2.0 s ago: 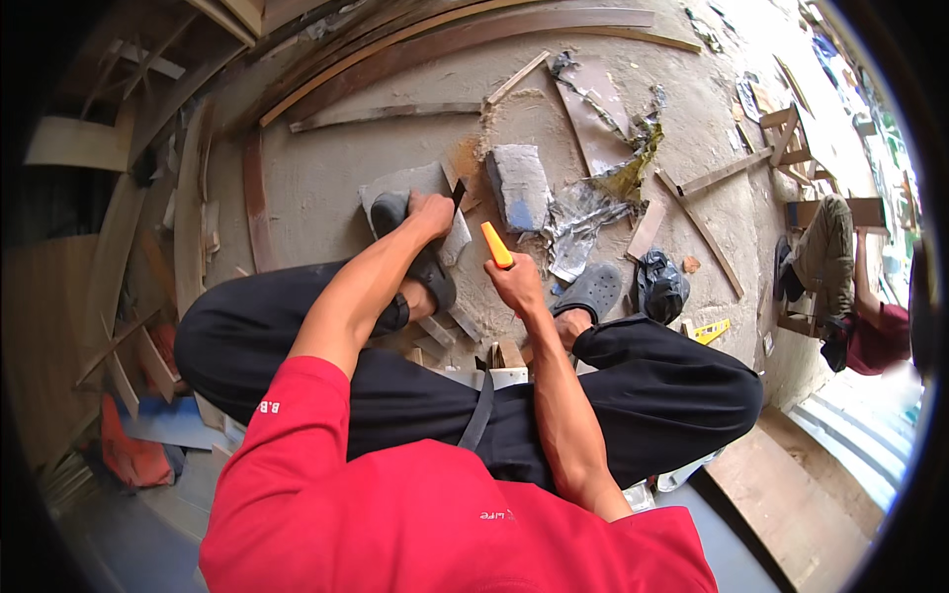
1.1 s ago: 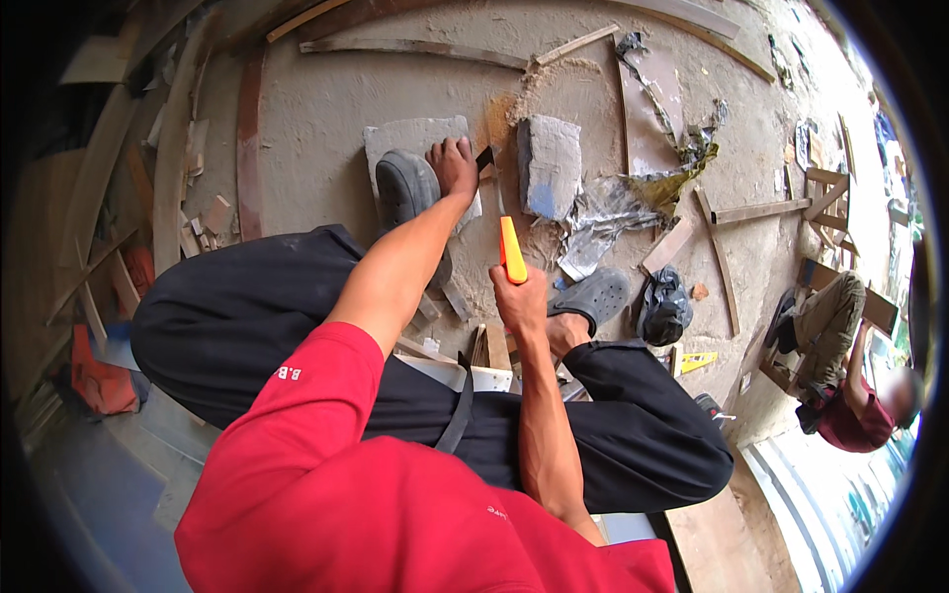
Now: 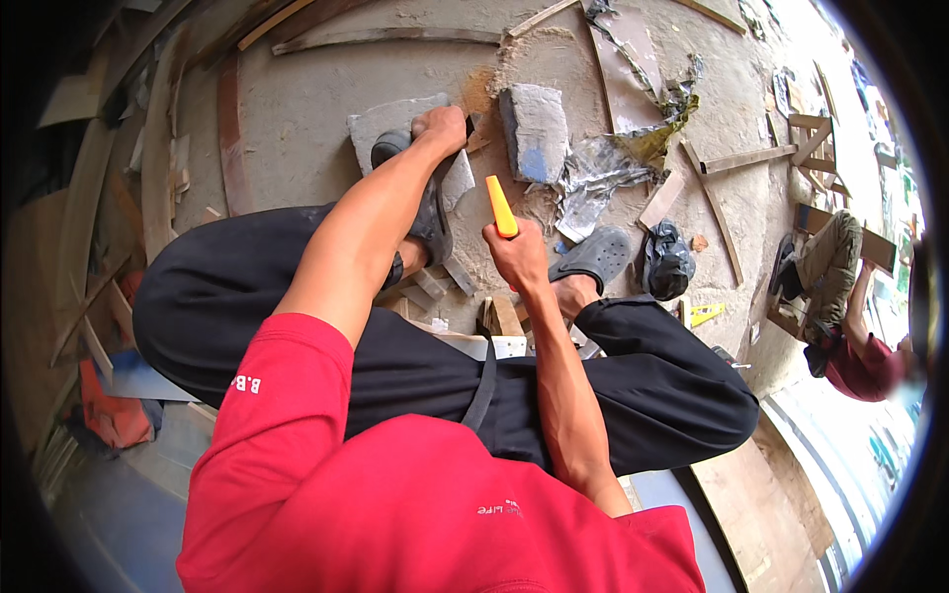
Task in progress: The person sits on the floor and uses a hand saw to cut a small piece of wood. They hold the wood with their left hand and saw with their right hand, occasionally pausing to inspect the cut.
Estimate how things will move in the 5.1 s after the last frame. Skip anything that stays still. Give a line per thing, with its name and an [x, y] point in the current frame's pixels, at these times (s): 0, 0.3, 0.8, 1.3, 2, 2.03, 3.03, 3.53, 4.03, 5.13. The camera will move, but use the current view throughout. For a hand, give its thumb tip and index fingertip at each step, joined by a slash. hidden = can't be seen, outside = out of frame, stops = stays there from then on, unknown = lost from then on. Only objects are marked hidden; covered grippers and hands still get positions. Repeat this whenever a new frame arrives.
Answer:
hand saw with yellow-orange handle: [489, 176] [490, 177] [499, 192] [507, 189] [500, 187] [503, 201] [503, 191] [513, 228] [501, 180] [507, 203]
left hand: [453, 131]/[453, 130] [452, 136]/[451, 130] [447, 144]/[445, 143] [455, 159]/[446, 159] stops
right hand: [488, 228]/[497, 240] [487, 230]/[497, 242] [494, 250]/[506, 262] [502, 236]/[512, 244] [499, 240]/[506, 247] [500, 249]/[507, 255] [504, 250]/[510, 258] [507, 268]/[512, 271] [505, 243]/[513, 253] [506, 257]/[512, 265]

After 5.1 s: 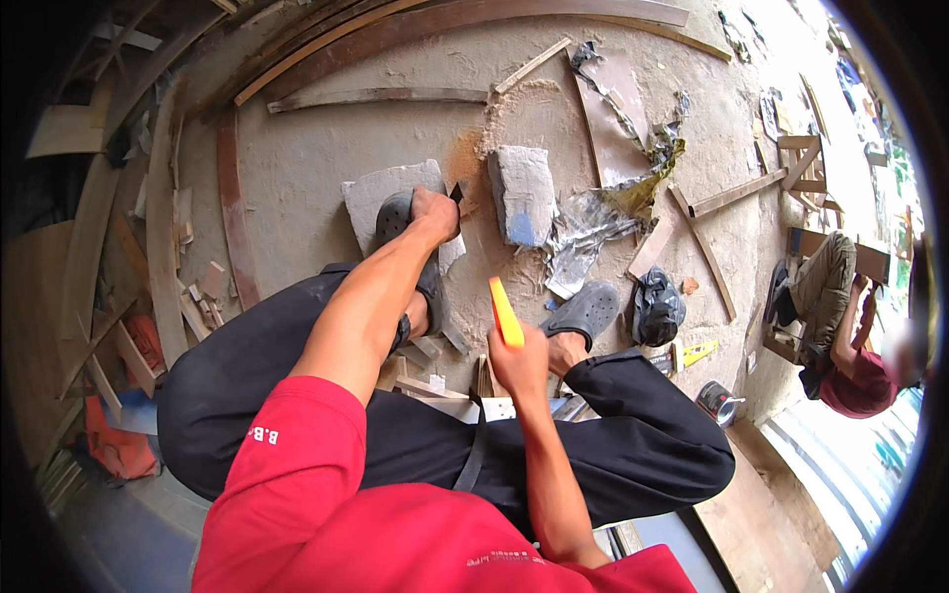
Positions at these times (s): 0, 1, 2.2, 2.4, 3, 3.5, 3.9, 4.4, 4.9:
hand saw with yellow-orange handle: [492, 277] [479, 246] [488, 298] [481, 273] [484, 248] [497, 285] [494, 260] [491, 260] [493, 278]
short brown wood piece with angled ends: [451, 200] [441, 211] [432, 209] [436, 211] [448, 203] stops
right hand: [492, 330]/[499, 336] [475, 309]/[482, 305] [485, 344]/[490, 331] [481, 335]/[485, 313] [488, 306]/[496, 312] [496, 327]/[506, 337] [498, 312]/[503, 321] [499, 313]/[506, 321] [493, 325]/[501, 331]

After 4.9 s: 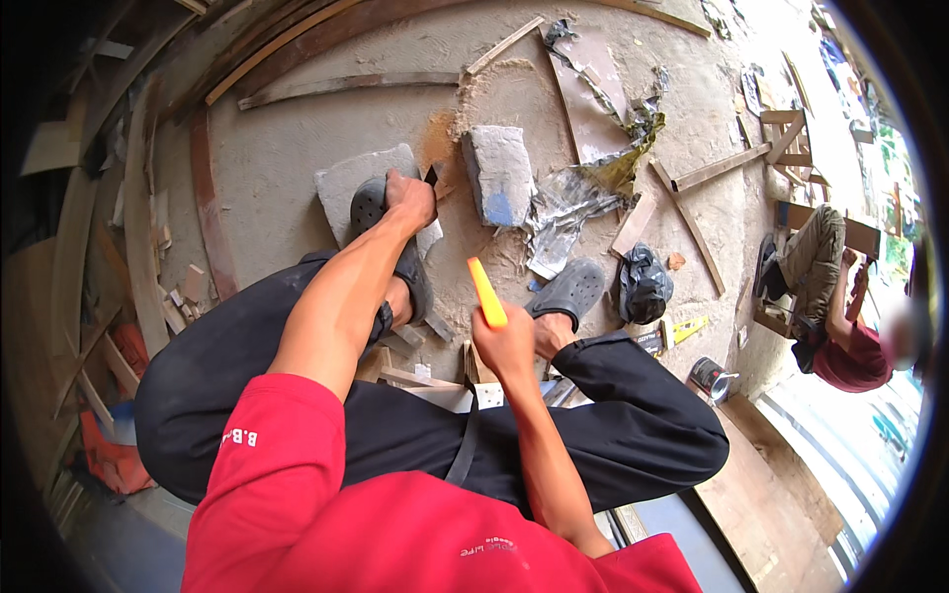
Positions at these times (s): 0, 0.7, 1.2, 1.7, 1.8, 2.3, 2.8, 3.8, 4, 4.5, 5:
hand saw with yellow-orange handle: [472, 258] [477, 244] [470, 265] [467, 237] [461, 236] [482, 283] [462, 228] [470, 241] [472, 272] [458, 230] [474, 287]
right hand: [474, 306]/[483, 313] [486, 302]/[491, 309] [478, 312]/[484, 314] [476, 298]/[483, 302] [469, 297]/[476, 300] [486, 325]/[491, 329] [471, 287]/[475, 289] [475, 296]/[481, 297] [470, 315]/[477, 314] [465, 290]/[474, 294] [473, 328]/[480, 329]

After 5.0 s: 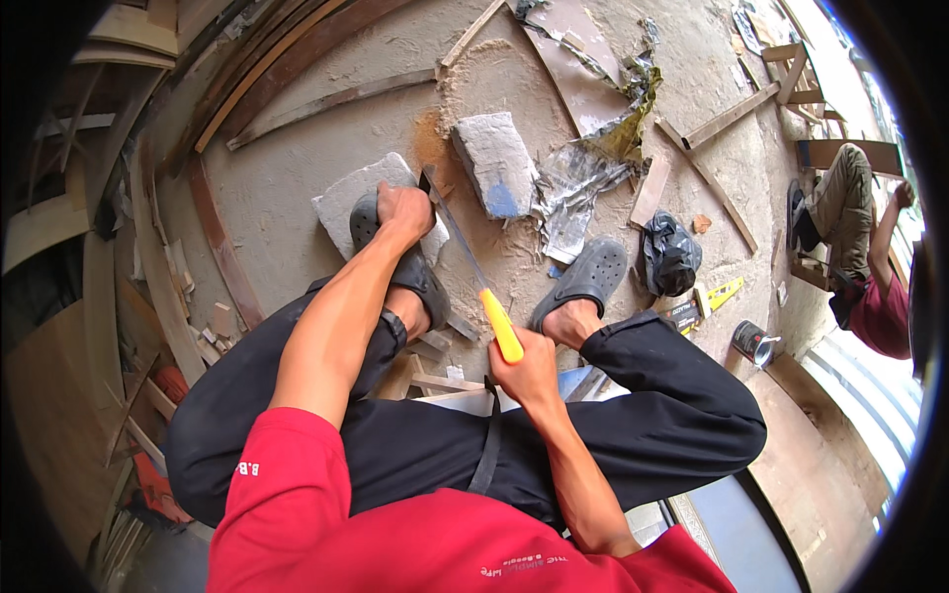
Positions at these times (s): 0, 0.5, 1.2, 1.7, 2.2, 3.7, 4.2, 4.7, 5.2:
hand saw with yellow-orange handle: [483, 288] [467, 248] [480, 274] [496, 268] [637, 285] [689, 281] [621, 249] [595, 250] [605, 261]
short brown wood piece with angled ends: [423, 190] [419, 188] [415, 192] [419, 187] [434, 160] [610, 324] [544, 287] [541, 285] [533, 287]
left hand: [419, 212]/[413, 212] [418, 210]/[408, 213] [412, 212]/[403, 214] [422, 203]/[407, 209] [449, 169]/[429, 154] [637, 354]/[617, 338] [485, 186]/[592, 225] [494, 205]/[558, 196] [474, 190]/[528, 187]
right hand: [487, 330]/[495, 330] [485, 305]/[488, 298] [486, 319]/[490, 309] [504, 323]/[510, 321] [627, 352]/[632, 345] [650, 336]/[633, 324] [565, 323]/[584, 281] [560, 322]/[571, 278] [559, 335]/[574, 281]

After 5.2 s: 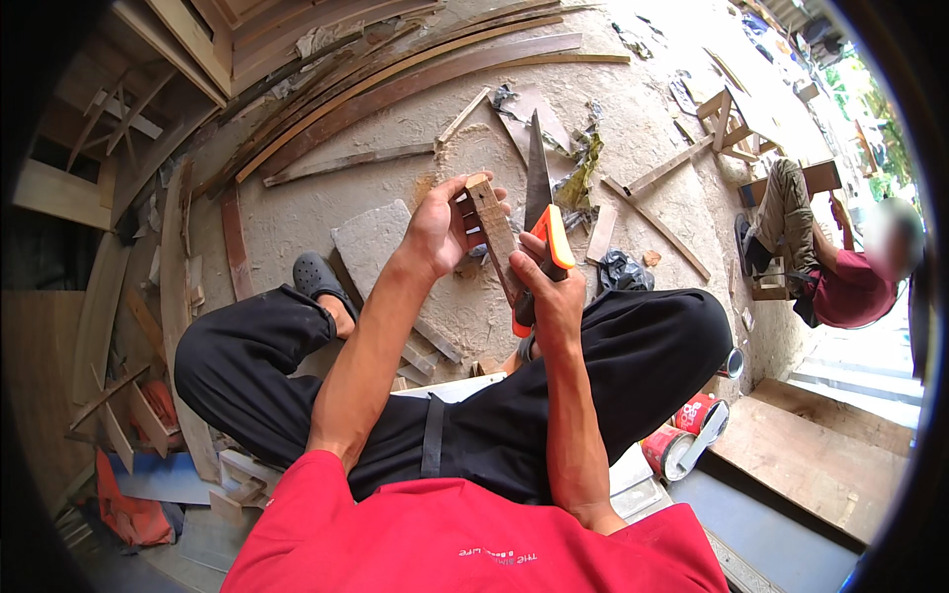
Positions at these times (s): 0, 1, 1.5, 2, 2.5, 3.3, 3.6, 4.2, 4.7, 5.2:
hand saw with yellow-orange handle: [540, 209] [535, 205] [511, 229] [513, 230] [514, 234] [487, 233] [489, 229] [487, 240] [503, 239] [523, 221]
short brown wood piece with angled ends: [497, 237] [485, 239] [474, 247] [478, 252] [476, 245] [405, 266] [405, 260] [389, 325] [435, 293] [467, 237]
left hand: [459, 176]/[491, 177] [457, 170]/[478, 187] [433, 175]/[454, 195] [440, 196]/[463, 200] [461, 210]/[464, 198] [401, 229]/[407, 220] [400, 225]/[403, 216] [383, 281]/[392, 297] [401, 254]/[431, 265] [423, 196]/[452, 207]
right hand: [516, 255]/[525, 238] [504, 263]/[517, 242] [496, 268]/[501, 256] [497, 261]/[500, 255] [506, 258]/[503, 254] [473, 258]/[471, 256] [474, 254]/[472, 251] [480, 265]/[478, 263] [491, 280]/[496, 281] [506, 257]/[508, 265]

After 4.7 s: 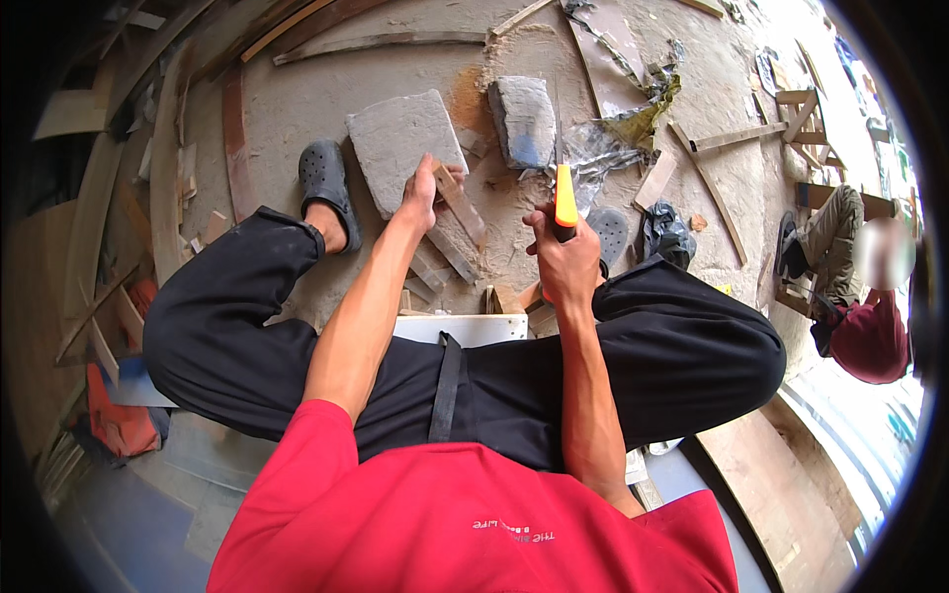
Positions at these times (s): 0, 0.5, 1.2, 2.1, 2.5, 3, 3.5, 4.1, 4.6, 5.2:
hand saw with yellow-orange handle: [562, 166] [595, 155] [639, 176] [638, 183] [649, 182] [640, 176] [631, 174] [622, 171] [606, 174] [591, 177]
short brown wood piece with angled ends: [460, 203] [517, 154] [551, 142] [552, 143] [550, 149] [533, 146] [517, 152] [521, 147] [477, 135] [430, 160]
left hand: [426, 153]/[460, 170] [469, 92]/[503, 111] [486, 71]/[535, 79] [496, 74]/[517, 79] [479, 93]/[506, 85] [465, 94]/[488, 83] [473, 91]/[480, 92] [485, 103]/[477, 82] [455, 114]/[441, 101] [408, 162]/[396, 163]
right hand: [537, 213]/[541, 213] [565, 194]/[564, 202] [605, 201]/[605, 221] [607, 203]/[608, 216] [599, 206]/[615, 213] [592, 202]/[607, 211] [577, 199]/[591, 209] [571, 197]/[584, 205] [569, 198]/[573, 203] [560, 202]/[562, 207]

